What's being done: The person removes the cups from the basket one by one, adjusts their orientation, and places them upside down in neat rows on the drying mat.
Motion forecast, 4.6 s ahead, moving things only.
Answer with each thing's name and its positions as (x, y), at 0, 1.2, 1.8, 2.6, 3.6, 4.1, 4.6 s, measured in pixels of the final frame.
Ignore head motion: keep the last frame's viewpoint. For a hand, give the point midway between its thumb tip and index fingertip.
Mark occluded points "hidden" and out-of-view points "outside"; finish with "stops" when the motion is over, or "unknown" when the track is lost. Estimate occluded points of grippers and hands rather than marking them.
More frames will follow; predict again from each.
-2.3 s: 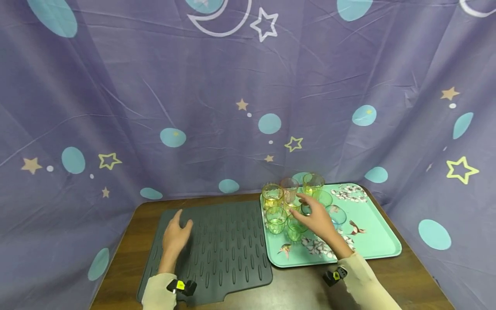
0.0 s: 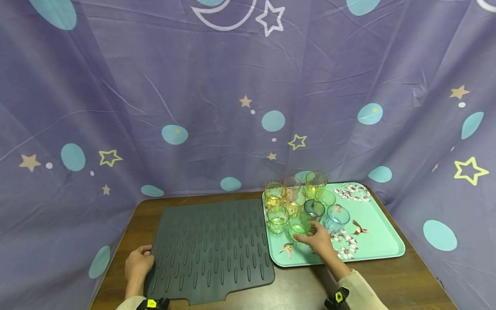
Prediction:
green glass cup: (300, 226) (300, 227) (299, 222) (293, 195) (260, 181) (252, 185) (247, 189)
right hand: (296, 228) (296, 228) (294, 223) (289, 187) (250, 181) (245, 186) (241, 190)

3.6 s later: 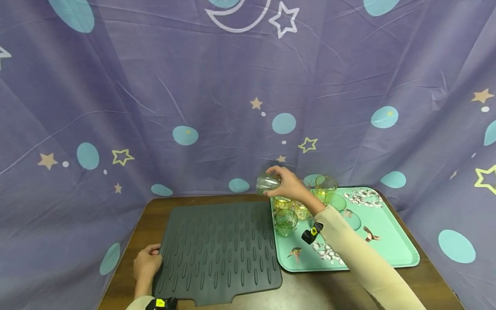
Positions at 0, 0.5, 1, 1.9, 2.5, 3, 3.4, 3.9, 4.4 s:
green glass cup: (269, 183) (261, 187) (256, 191) (256, 200) (257, 205) stops
right hand: (259, 183) (254, 188) (250, 192) (250, 201) (253, 207) (251, 210) (249, 209) (244, 204) (256, 197)

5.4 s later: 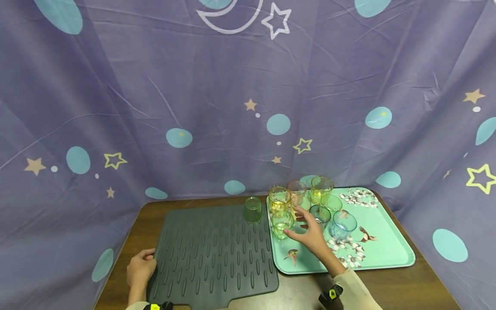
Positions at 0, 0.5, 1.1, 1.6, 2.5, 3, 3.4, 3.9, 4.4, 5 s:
light green glass cup: (282, 224) (282, 224) (283, 224) (283, 223) (285, 225) (282, 220) (278, 214) (275, 203) (265, 194) (245, 193)
right hand: (284, 219) (283, 224) (280, 224) (280, 224) (280, 225) (275, 221) (274, 215) (269, 202) (256, 194) (236, 194)

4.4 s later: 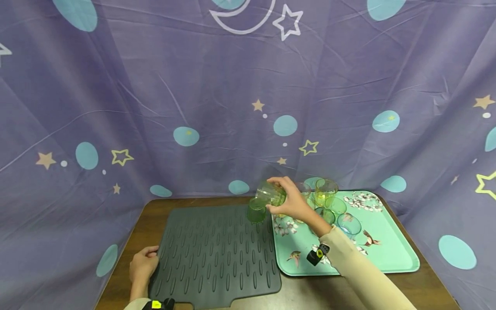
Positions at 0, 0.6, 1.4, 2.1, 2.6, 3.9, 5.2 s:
light green glass cup: (270, 195) (251, 193) (236, 198) (234, 207) (234, 210) (234, 213) (237, 210)
right hand: (261, 194) (242, 194) (229, 200) (223, 204) (224, 207) (223, 215) (273, 198)

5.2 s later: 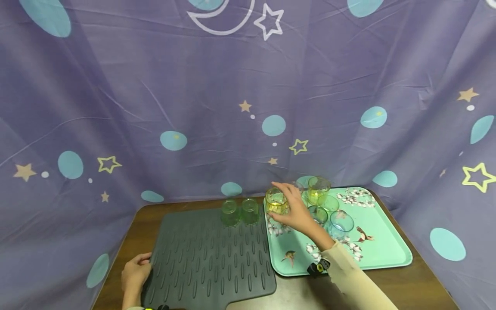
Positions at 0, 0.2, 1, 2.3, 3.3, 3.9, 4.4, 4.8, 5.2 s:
dark gray glass cup: (317, 217) (317, 217) (317, 217) (315, 220) (315, 220) (315, 221) (315, 221) (313, 224) (311, 226)
right hand: (265, 198) (280, 200) (309, 216) (311, 225) (312, 225) (309, 225) (307, 223) (305, 226) (302, 229)

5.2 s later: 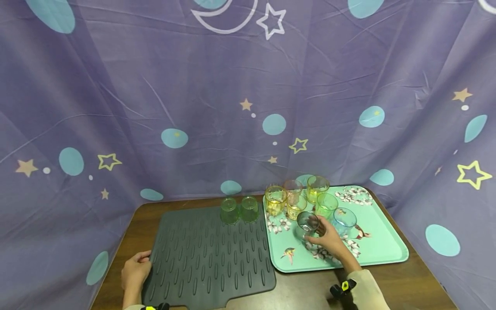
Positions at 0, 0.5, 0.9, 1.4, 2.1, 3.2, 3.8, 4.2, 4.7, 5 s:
dark gray glass cup: (310, 224) (310, 225) (308, 228) (308, 225) (303, 219) (256, 200) (250, 209) (253, 216) (253, 223) (252, 227)
right hand: (301, 227) (301, 228) (300, 230) (300, 228) (297, 222) (250, 200) (243, 209) (247, 216) (248, 222) (244, 224)

